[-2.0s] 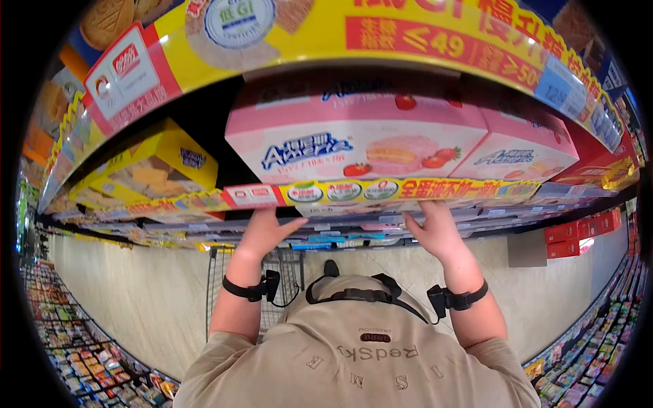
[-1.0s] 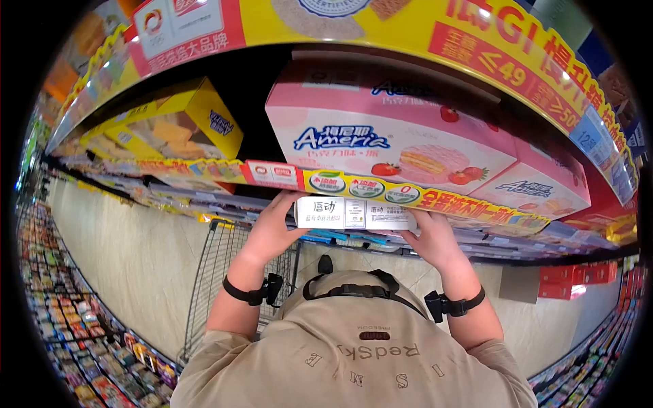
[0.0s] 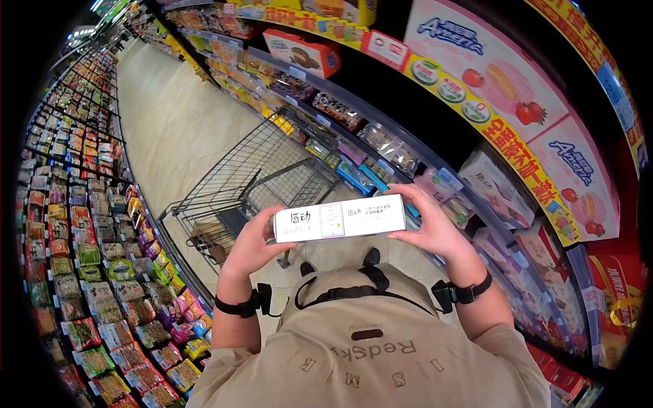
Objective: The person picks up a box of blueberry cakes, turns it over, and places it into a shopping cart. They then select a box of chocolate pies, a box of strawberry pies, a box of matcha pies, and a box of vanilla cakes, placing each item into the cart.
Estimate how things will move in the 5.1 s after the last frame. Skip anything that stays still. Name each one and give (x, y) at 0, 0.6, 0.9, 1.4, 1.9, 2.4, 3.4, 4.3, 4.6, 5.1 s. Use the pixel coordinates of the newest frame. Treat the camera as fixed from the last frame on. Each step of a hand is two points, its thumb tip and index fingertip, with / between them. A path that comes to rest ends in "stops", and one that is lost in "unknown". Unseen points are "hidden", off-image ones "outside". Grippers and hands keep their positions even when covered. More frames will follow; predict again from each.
white blueberry cake box: (340, 218) (231, 249) (204, 252) (198, 243) (220, 221) (252, 221) (261, 215) (256, 217) stops
left hand: (295, 243)/(287, 210) (207, 283)/(199, 257) (193, 291)/(191, 263) (186, 263)/(185, 243) (214, 222)/(210, 219) (253, 218)/(246, 225) (267, 219)/(259, 223) (246, 220)/(249, 223) (218, 228)/(221, 226) (189, 268)/(191, 263)
right hand: (389, 236)/(390, 186) (253, 255)/(250, 222) (204, 243)/(208, 221) (201, 236)/(203, 226) (219, 208)/(224, 205) (250, 214)/(256, 215) (259, 217)/(265, 218) (262, 218)/(263, 220) (258, 201)/(259, 204) (300, 231)/(298, 227)

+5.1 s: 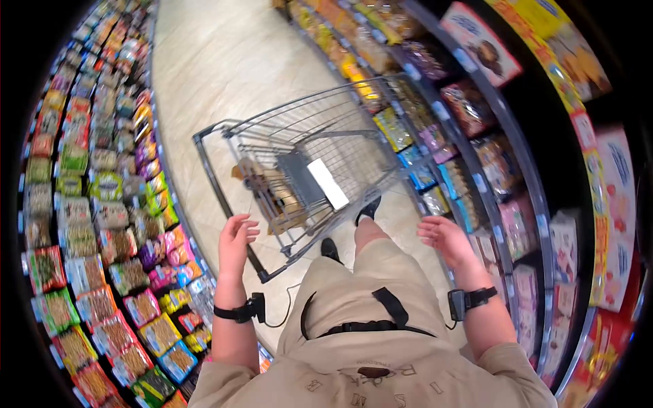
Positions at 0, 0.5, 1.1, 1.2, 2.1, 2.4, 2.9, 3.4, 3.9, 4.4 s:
white blueberry cake box: (564, 246) (564, 246) (564, 246) (564, 246) (564, 246) (560, 251) (567, 261) (534, 292) (511, 282) (380, 210)
left hand: (245, 222)/(248, 214) (359, 195)/(362, 185) (520, 248)/(525, 236) (526, 255)/(530, 243) (559, 230)/(563, 216) (560, 233)/(562, 220) (561, 252)/(575, 229) (537, 289)/(557, 265) (510, 279)/(514, 252) (319, 219)/(316, 196)
right hand: (434, 224)/(425, 217) (497, 278)/(492, 270) (528, 334)/(528, 325) (531, 335)/(531, 326) (562, 293)/(569, 280) (564, 289)/(571, 277) (562, 309)/(568, 292) (532, 328)/(534, 310) (535, 308)/(534, 286) (456, 264)/(442, 237)

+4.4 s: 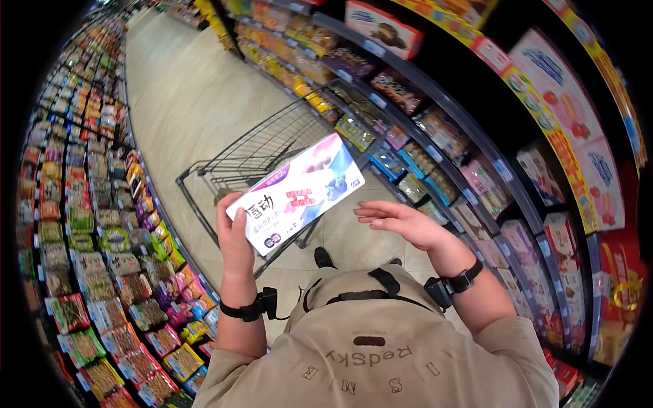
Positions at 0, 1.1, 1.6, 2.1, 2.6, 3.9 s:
white blueberry cake box: (290, 188) (290, 188) (290, 188) (290, 188) (290, 188) (297, 201)
white blueberry cake box: (296, 194) (235, 178) (274, 167) (291, 163) (300, 181) (306, 188)
left hand: (244, 207)/(242, 194) (222, 203)/(221, 183) (275, 169)/(271, 165) (296, 171)/(288, 165) (307, 187)/(304, 187) (310, 209)/(309, 213)
right hand: (375, 220)/(360, 202) (250, 167)/(248, 172) (278, 156)/(284, 159) (297, 159)/(299, 164) (307, 185)/(308, 184) (312, 199)/(318, 190)

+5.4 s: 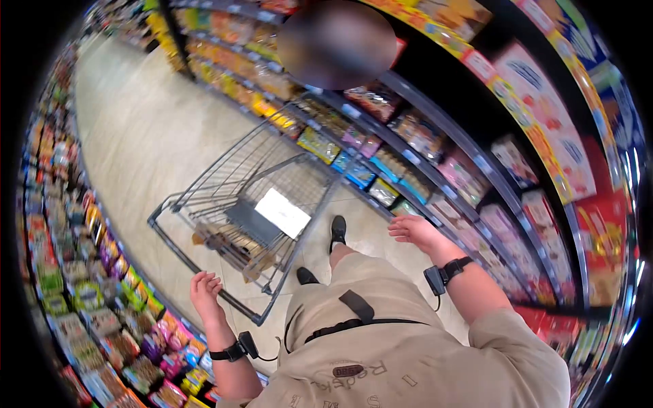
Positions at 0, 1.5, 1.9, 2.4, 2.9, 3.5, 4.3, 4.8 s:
left hand: (203, 275)/(205, 269) (478, 206)/(479, 199) (489, 164)/(489, 154) (489, 150)/(488, 144) (492, 148)/(491, 138) (488, 150)/(489, 143) (510, 158)/(511, 147) (544, 205)/(543, 196)
right hand: (399, 218)/(392, 219) (520, 279)/(517, 267) (527, 234)/(529, 220) (518, 189)/(529, 186) (516, 187)/(520, 183) (521, 189)/(524, 185) (539, 241)/(535, 232) (564, 251)/(564, 242)

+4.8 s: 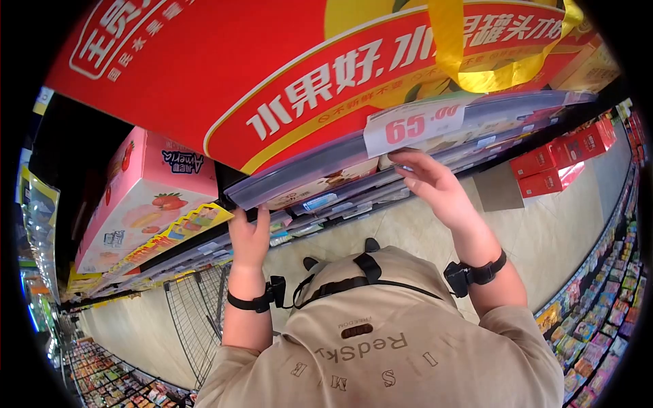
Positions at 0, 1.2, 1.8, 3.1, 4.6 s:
red and white chocolate pie box: (321, 187) (321, 203) (294, 285) (248, 397) (199, 353)
left hand: (264, 202)/(253, 188) (274, 234)/(261, 201) (264, 318)/(243, 298) outside (201, 372)/(208, 369)
right hand: (408, 180)/(394, 156) (400, 201)/(386, 158) (342, 281)/(316, 251) (231, 398)/(218, 390) (184, 338)/(175, 331)

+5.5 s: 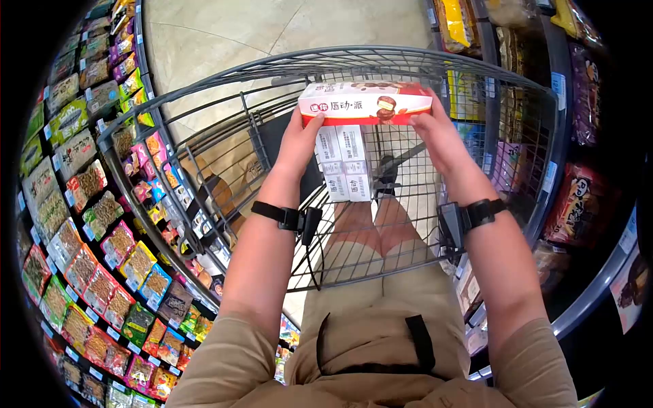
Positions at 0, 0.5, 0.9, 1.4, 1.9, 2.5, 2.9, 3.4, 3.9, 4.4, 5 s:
red and white chocolate pie box: (365, 104) (357, 88) (357, 89) (357, 89) (357, 89) (357, 89) (357, 89) (357, 89) (357, 89) hidden hidden
left hand: (321, 111)/(316, 98) (322, 112)/(311, 97) (324, 149)/(324, 139) (275, 325)/(267, 308) (251, 370)/(245, 362) (285, 355)/(294, 345) (377, 387)/(391, 379) (443, 396)/(451, 391) (441, 402)/(446, 399) (462, 401)/(468, 401) (467, 397)/(476, 392)
right hand: (413, 115)/(421, 86) (412, 104)/(409, 88) (434, 154)/(426, 146) (495, 246)/(488, 230) (498, 313)/(496, 295) (426, 371)/(427, 360) (415, 383)/(417, 375) (403, 386)/(407, 381) (388, 391)/(392, 388) (403, 394)/(406, 392) (446, 406)/(450, 406)

